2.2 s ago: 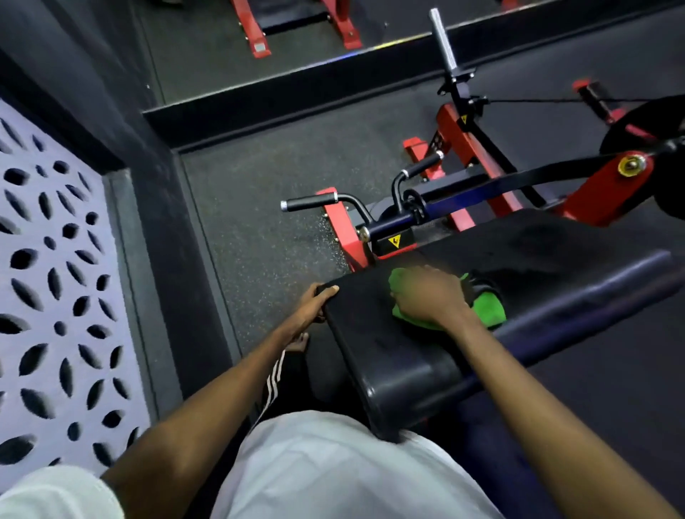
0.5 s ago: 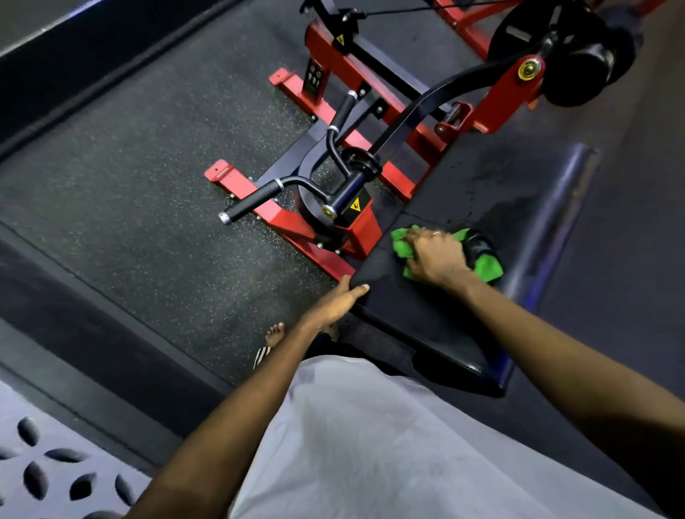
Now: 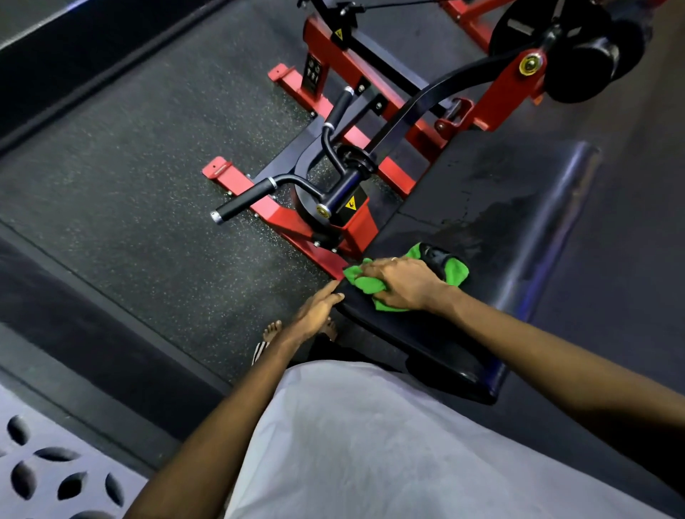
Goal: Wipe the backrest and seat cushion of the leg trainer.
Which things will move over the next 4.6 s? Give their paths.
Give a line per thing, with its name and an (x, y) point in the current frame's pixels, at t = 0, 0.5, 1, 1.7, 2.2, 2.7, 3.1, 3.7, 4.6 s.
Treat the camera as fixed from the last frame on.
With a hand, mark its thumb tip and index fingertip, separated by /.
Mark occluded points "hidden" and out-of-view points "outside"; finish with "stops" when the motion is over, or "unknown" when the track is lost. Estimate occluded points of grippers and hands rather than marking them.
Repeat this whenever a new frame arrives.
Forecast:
green and black cleaning cloth: (409, 276) (482, 218) (442, 210) (494, 229) (465, 195) (497, 204) (456, 196) (500, 177) (499, 155)
left hand: (341, 297)/(344, 280) (380, 262)/(361, 254) (389, 270)/(372, 251) (412, 234)/(389, 225) (413, 237)/(386, 224) (432, 211)/(404, 202) (432, 212)/(400, 207) (446, 194)/(423, 174) (458, 181)/(430, 170)
right hand: (375, 294)/(358, 270) (443, 222)/(446, 209) (410, 216)/(410, 208) (450, 245)/(451, 215) (432, 199)/(430, 184) (458, 196)/(464, 179) (427, 203)/(421, 181) (460, 183)/(462, 159) (467, 151)/(473, 132)

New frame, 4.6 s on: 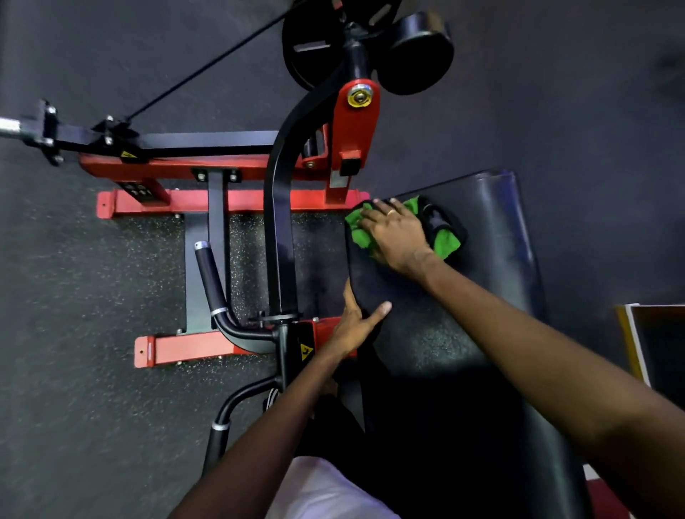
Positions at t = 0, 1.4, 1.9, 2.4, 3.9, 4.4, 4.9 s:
green and black cleaning cloth: (406, 229) (474, 217) (508, 290) (530, 379) (408, 468) outside outside
left hand: (394, 305)/(351, 280) (377, 246)/(342, 230) (380, 244)/(343, 226) (382, 279)/(348, 262) (378, 372)/(365, 368) (389, 398)/(366, 380) (480, 488)/(504, 443)
right hand: (373, 248)/(361, 218) (429, 231)/(429, 191) (464, 293)/(474, 249) (470, 377)/(484, 329) (384, 484)/(371, 460) outside outside

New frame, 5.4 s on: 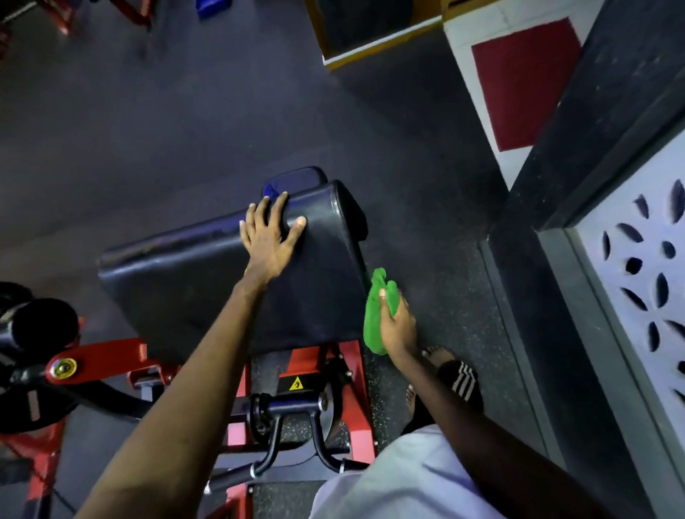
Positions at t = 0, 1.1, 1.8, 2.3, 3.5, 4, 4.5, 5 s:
green and black cleaning cloth: (381, 312) (342, 212) (360, 222) (368, 229) (382, 224) (369, 201) (288, 193) (316, 194)
left hand: (300, 221)/(285, 198) (283, 234)/(263, 209) (327, 208)/(289, 197) (332, 198)/(290, 196) (310, 200)/(287, 207) (313, 211)/(295, 228) (317, 215)/(302, 236) (323, 197)/(323, 240)
right hand: (381, 293)/(389, 288) (322, 204)/(316, 187) (343, 176)/(345, 196) (346, 192)/(355, 199) (350, 206)/(350, 213) (333, 205)/(333, 210) (289, 195)/(266, 194) (285, 194)/(285, 204)

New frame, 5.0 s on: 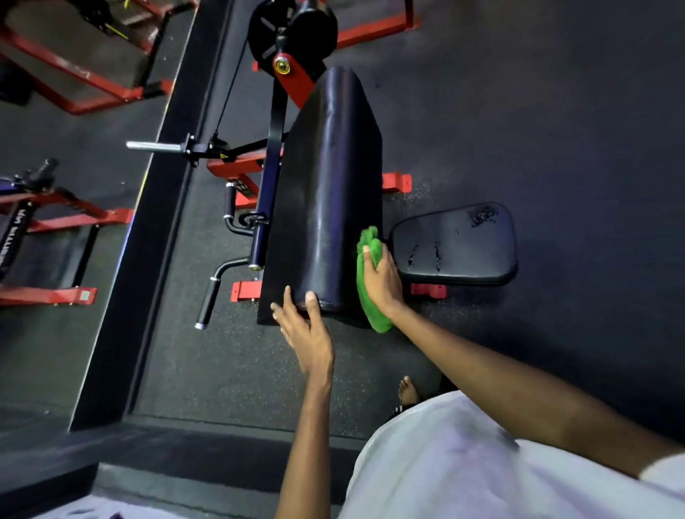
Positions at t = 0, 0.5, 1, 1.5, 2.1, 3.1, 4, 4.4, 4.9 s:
green and black cleaning cloth: (371, 280) (381, 301) (357, 247) (338, 241) (376, 285) (350, 199) (374, 238) (378, 229) (351, 134)
left hand: (310, 293)/(290, 287) (322, 281)/(287, 295) (325, 282)/(290, 294) (324, 283)/(290, 284) (322, 281)/(289, 287) (321, 247)/(294, 256) (348, 219)/(297, 230) (348, 194)/(298, 205) (348, 191)/(298, 202)
right hand: (363, 248)/(370, 245) (379, 266)/(389, 267) (350, 250)/(353, 227) (342, 249)/(320, 227) (370, 258)/(380, 252) (355, 217)/(334, 183) (368, 213)/(377, 211) (379, 200)/(379, 206) (348, 139)/(335, 117)

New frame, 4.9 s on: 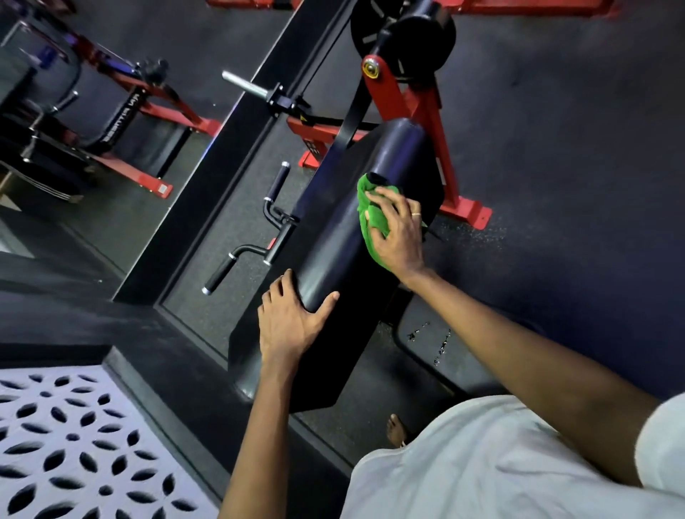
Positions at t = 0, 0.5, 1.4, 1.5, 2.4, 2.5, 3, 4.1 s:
green and black cleaning cloth: (379, 218) (396, 204) (408, 269) (408, 259) (397, 189) (404, 189) (424, 223) (440, 139)
left hand: (336, 292)/(288, 271) (354, 257)/(316, 231) (367, 241)/(324, 212) (366, 241)/(323, 213) (366, 239)/(324, 212) (365, 238)/(323, 213) (368, 215)/(333, 203) (372, 176)/(345, 181)
right hand: (374, 222)/(370, 193) (388, 205)/(398, 180) (423, 240)/(427, 239) (424, 229)/(430, 228) (391, 172)/(406, 149) (400, 169)/(414, 145) (434, 196)/(442, 189) (401, 116)/(398, 118)

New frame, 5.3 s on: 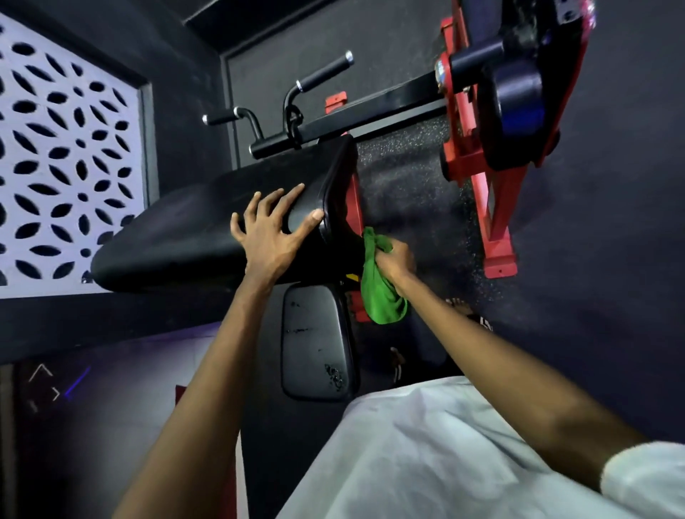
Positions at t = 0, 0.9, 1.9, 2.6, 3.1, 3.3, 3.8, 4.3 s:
green and black cleaning cloth: (381, 278) (355, 225) (362, 175) (348, 226) (336, 240) (301, 254) (306, 253) (244, 257)
left hand: (316, 210)/(301, 186) (308, 209)/(297, 187) (311, 210)/(299, 189) (261, 222)/(260, 207) (223, 246)/(219, 218) (220, 248)/(218, 218) (200, 252)/(194, 227) (148, 269)/(148, 242)
right hand: (369, 246)/(368, 243) (342, 189)/(343, 179) (350, 143)/(353, 143) (308, 225)/(293, 207) (309, 241)/(298, 214) (280, 258)/(262, 232) (293, 230)/(297, 206) (236, 244)/(247, 220)

